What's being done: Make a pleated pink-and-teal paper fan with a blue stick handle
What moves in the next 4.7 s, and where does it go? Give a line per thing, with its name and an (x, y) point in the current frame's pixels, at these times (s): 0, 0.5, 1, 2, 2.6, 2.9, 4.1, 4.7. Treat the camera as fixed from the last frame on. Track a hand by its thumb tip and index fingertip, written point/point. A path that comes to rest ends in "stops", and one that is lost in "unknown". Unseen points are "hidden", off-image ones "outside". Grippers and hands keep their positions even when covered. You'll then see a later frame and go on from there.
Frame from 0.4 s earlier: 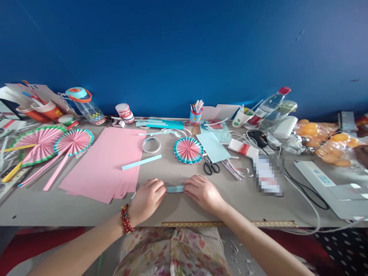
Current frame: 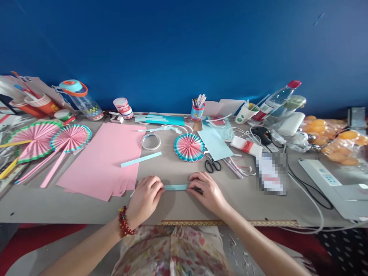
left hand: (161, 188)/(162, 191) (160, 186)/(160, 190) (159, 186)/(157, 189) (153, 187)/(158, 184) (178, 217)/(181, 189) (178, 217)/(182, 189) (156, 219)/(155, 189) (167, 194)/(173, 189)
right hand: (189, 187)/(190, 190) (191, 186)/(193, 188) (191, 186)/(193, 188) (190, 186)/(193, 188) (191, 186)/(195, 187) (194, 186)/(197, 188) (199, 203)/(191, 186) (211, 195)/(205, 186)

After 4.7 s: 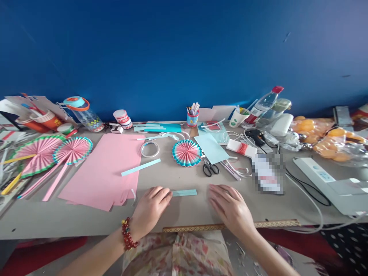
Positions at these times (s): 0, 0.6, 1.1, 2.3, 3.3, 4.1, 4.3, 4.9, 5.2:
light blue paper strip: (175, 193) (174, 192) (173, 192) (173, 191) (172, 192) (175, 192) (178, 190) (171, 181) (153, 174)
left hand: (167, 200)/(172, 195) (166, 194)/(167, 197) (162, 189)/(160, 193) (183, 228)/(183, 190) (161, 225)/(159, 191) (161, 197)/(164, 189) (161, 193)/(164, 193) (147, 182)/(150, 185) (140, 169)/(142, 167)
right hand: (209, 198)/(203, 189) (182, 193)/(183, 196) (184, 188)/(186, 189) (184, 188)/(188, 190) (195, 202)/(186, 188) (199, 197)/(191, 187) (200, 192)/(193, 179) (196, 183)/(197, 187) (196, 184)/(197, 190)

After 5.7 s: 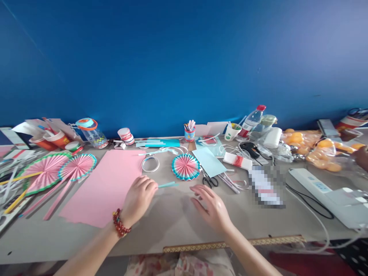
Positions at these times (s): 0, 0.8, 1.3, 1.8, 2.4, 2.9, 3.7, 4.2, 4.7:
light blue paper strip: (167, 191) (182, 211) (180, 210) (177, 209) stops
left hand: (156, 188)/(157, 191) (173, 215)/(177, 211) (169, 216)/(171, 218) (161, 213)/(162, 216) (159, 211)/(157, 215) (158, 211)/(156, 215) (156, 210)/(153, 215) stops
right hand: (196, 198)/(190, 193) (191, 211)/(191, 214) (192, 212)/(193, 215) (193, 211)/(194, 214) (195, 210)/(196, 213) stops

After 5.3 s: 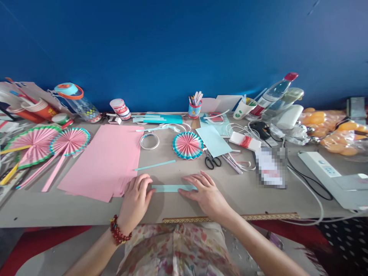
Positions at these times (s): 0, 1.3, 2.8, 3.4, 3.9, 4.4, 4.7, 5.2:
left hand: (151, 187)/(153, 183) (180, 230)/(182, 194) (172, 197)/(174, 191) (169, 190)/(169, 193) (168, 187)/(168, 190) stops
right hand: (193, 192)/(179, 192) (194, 197)/(184, 193) (184, 192)/(184, 190) (185, 189)/(186, 190) (186, 187)/(188, 188) (187, 187)/(190, 188) stops

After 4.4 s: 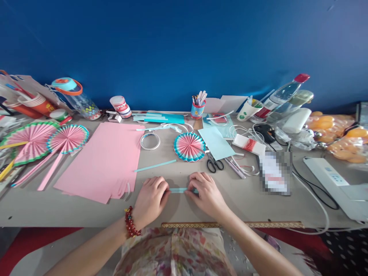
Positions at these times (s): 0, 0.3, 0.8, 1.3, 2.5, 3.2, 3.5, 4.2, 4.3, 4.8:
left hand: (167, 190)/(167, 193) (167, 190)/(167, 193) (167, 189)/(167, 192) (167, 189)/(167, 192) (167, 189)/(167, 192) (165, 189)/(164, 192) (155, 190)/(155, 192) (155, 190)/(154, 193) (154, 190)/(154, 193) (176, 216)/(180, 190)
right hand: (187, 191)/(191, 191) (188, 190)/(191, 191) (188, 189)/(192, 191) (196, 188)/(198, 191) (203, 189)/(197, 189) (187, 202)/(177, 190) stops

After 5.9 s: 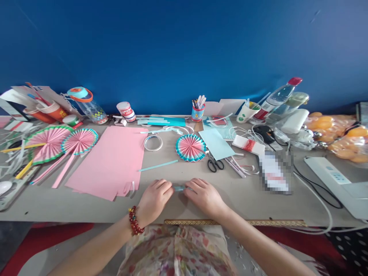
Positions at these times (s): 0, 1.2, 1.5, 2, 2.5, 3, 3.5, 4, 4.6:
left hand: (171, 191)/(173, 195) (166, 187)/(166, 189) (163, 185)/(162, 188) (162, 185)/(159, 187) (159, 185)/(156, 187) (178, 208)/(182, 184) (187, 226)/(187, 187) unknown
right hand: (186, 192)/(186, 194) (186, 187)/(189, 189) (187, 187)/(190, 188) (187, 186)/(191, 187) (187, 186)/(191, 187) (188, 185)/(191, 187) (196, 184)/(199, 187) (198, 184)/(202, 188) (200, 183)/(200, 186)

